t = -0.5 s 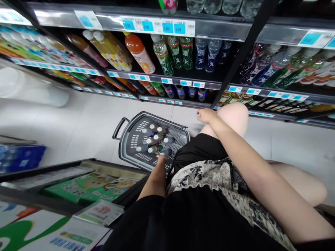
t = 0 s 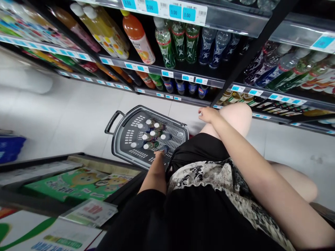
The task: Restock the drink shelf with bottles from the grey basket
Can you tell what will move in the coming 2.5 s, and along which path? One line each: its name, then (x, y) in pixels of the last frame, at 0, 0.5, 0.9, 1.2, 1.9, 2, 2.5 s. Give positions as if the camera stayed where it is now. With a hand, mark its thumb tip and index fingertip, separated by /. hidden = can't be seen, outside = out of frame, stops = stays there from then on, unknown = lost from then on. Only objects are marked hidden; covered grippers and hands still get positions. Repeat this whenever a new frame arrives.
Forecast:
blue-label sports drink bottle: hidden hidden (169, 146) (186, 123) (199, 93) (200, 94) (204, 90)
right hand: (200, 117)/(198, 114) (203, 119)/(201, 115) (202, 119)/(199, 112) (196, 127)/(196, 109) (207, 108)/(212, 94) (208, 108)/(213, 94) (210, 105)/(216, 92)

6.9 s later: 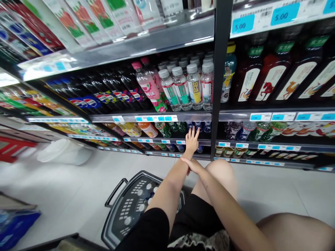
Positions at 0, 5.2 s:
right hand: (180, 162)/(181, 167) (188, 183)/(187, 181)

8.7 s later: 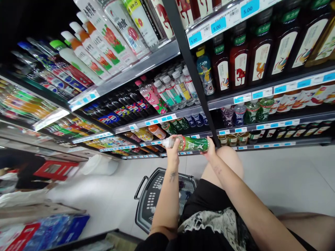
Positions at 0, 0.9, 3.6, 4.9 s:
green-label sports drink bottle: (187, 144) (188, 151) hidden (172, 126)
left hand: (179, 138)/(177, 137) (177, 149)/(179, 150) unknown
right hand: (207, 136)/(202, 141) (196, 145)/(198, 144) (192, 153)/(194, 154) (194, 160)/(194, 159)

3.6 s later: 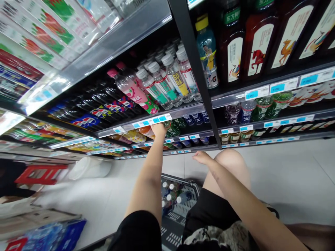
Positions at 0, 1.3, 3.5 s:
green-label sports drink bottle: hidden (168, 126) (162, 129)
right hand: (192, 158)/(194, 158) (195, 166)/(195, 164) (200, 169)/(200, 166)

